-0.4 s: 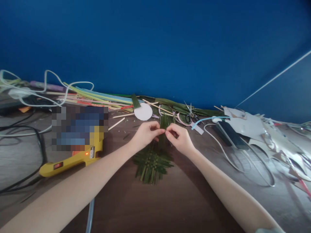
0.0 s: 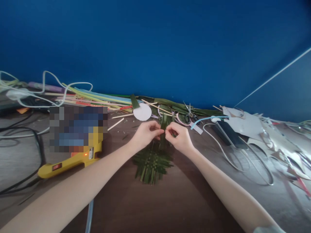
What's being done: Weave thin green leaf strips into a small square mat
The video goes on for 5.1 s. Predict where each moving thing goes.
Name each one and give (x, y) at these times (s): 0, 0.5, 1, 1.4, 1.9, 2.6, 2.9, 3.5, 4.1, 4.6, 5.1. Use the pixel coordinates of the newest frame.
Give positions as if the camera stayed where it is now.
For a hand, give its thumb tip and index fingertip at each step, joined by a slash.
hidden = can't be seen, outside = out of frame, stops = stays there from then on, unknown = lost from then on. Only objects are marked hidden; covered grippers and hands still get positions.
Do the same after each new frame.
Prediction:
left hand: (165, 132)/(160, 132) (164, 129)/(159, 131) (162, 127)/(157, 129) (164, 131)/(159, 133) (165, 133)/(159, 134) (162, 130)/(159, 131) (161, 127)/(158, 129) (162, 132)/(161, 134) (163, 133)/(162, 135) (166, 133)/(162, 136) (163, 129)/(161, 131)
right hand: (167, 133)/(169, 136) (173, 129)/(174, 132) (176, 125)/(177, 126) (166, 131)/(166, 135) (166, 133)/(169, 137) (174, 128)/(175, 131) (175, 128)/(176, 128) (166, 132)/(167, 136) (167, 133)/(168, 137) (169, 132)/(170, 135) (174, 127)/(175, 127)

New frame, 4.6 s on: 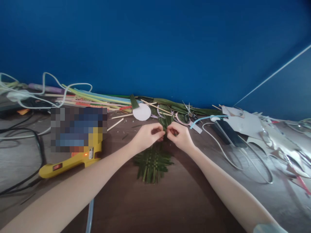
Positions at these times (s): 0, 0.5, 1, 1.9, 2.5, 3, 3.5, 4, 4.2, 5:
bunch of loose green leaf strips: (169, 130) (169, 130) (169, 130) (169, 130) (169, 130) (169, 130) (170, 125) (174, 123) stops
left hand: (165, 133)/(161, 136) (163, 128)/(160, 131) (163, 133)/(162, 136) (165, 134)/(162, 137) (164, 128)/(160, 132) (161, 126)/(160, 130) (154, 117)/(158, 120) (156, 110)/(161, 113) (156, 136)/(158, 141) (156, 185)/(160, 168)
right hand: (169, 132)/(170, 135) (174, 127)/(174, 127) (165, 134)/(168, 138) (167, 134)/(170, 138) (175, 127)/(176, 128) (168, 129)/(170, 132) (169, 129)/(174, 124) (181, 131)/(176, 124) (182, 131)/(179, 125) (181, 126)/(177, 126)

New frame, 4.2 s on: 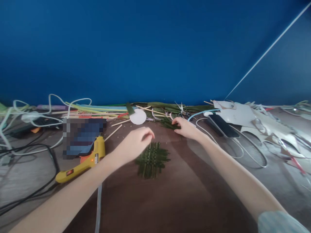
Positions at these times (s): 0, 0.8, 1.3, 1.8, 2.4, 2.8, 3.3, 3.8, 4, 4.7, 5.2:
thin green leaf strip: hidden hidden hidden hidden hidden hidden hidden hidden hidden (174, 122) (164, 128)
left hand: (150, 137)/(153, 141) (155, 180)/(157, 165) (153, 180)/(157, 166) (132, 157)/(141, 151) (133, 158)/(142, 152) (133, 158)/(142, 153) (134, 158)/(143, 153) (134, 158)/(143, 153) (134, 158)/(143, 153) (134, 158)/(143, 153) (133, 155)/(138, 147)
right hand: (177, 129)/(173, 124) (175, 125)/(172, 126) (173, 127)/(172, 127) (175, 125)/(172, 126) (172, 125)/(172, 124) (173, 122)/(173, 121) (176, 122)/(174, 122) (173, 126)/(175, 127) (174, 124)/(175, 125) (175, 121)/(174, 122) (166, 131)/(163, 128)

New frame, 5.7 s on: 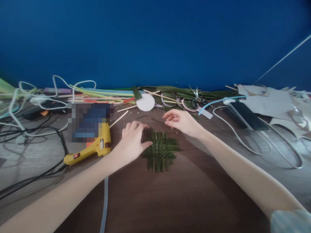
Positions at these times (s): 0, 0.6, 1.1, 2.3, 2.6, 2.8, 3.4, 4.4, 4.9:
thin green leaf strip: (165, 121) (162, 122) (162, 122) (159, 133) (159, 134) (160, 131) (162, 124) (159, 135) (160, 134)
left hand: (149, 141)/(147, 129) (153, 144)/(151, 126) (153, 144)/(150, 126) (152, 144)/(151, 128) (152, 145)/(147, 132) (152, 145)/(146, 134) (152, 144)/(148, 129) (152, 143)/(150, 127) (145, 137)/(149, 128)
right hand: (166, 124)/(164, 120) (164, 124)/(163, 122) (164, 124)/(163, 122) (161, 136)/(160, 134) (161, 137)/(161, 135) (163, 132)/(162, 132) (164, 125)/(164, 124) (162, 136)/(163, 136) (164, 136)/(162, 137)

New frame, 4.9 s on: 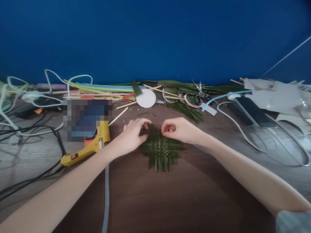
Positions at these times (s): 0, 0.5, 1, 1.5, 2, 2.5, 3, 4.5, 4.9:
thin green leaf strip: (162, 133) (167, 117) (170, 117) (168, 116) (172, 117) stops
left hand: (146, 135)/(150, 125) (145, 132)/(149, 124) (153, 145)/(149, 136) (154, 145)/(153, 124) (153, 145)/(149, 128) (149, 128)/(149, 128) (152, 130)/(154, 127) (143, 134)/(144, 138) (148, 131)/(150, 134)
right hand: (166, 134)/(165, 135) (172, 122)/(167, 120) (174, 118)/(170, 118) (171, 116)/(168, 119) (161, 138)/(155, 139) stops

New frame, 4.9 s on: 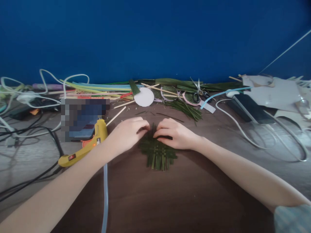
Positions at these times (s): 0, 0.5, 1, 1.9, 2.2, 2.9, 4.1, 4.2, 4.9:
left hand: (146, 130)/(148, 133) (148, 131)/(151, 129) (143, 142)/(139, 131) (147, 144)/(144, 136) (147, 143)/(144, 137) (147, 142)/(144, 139) (155, 151)/(156, 149) (159, 156)/(159, 151) (140, 131)/(144, 127)
right hand: (158, 139)/(154, 139) (159, 139)/(156, 139) (162, 137)/(163, 139) (158, 142)/(157, 135) (157, 142)/(158, 135) (157, 142)/(158, 135) (160, 132)/(161, 127) (169, 119)/(166, 119) (171, 114)/(172, 116)

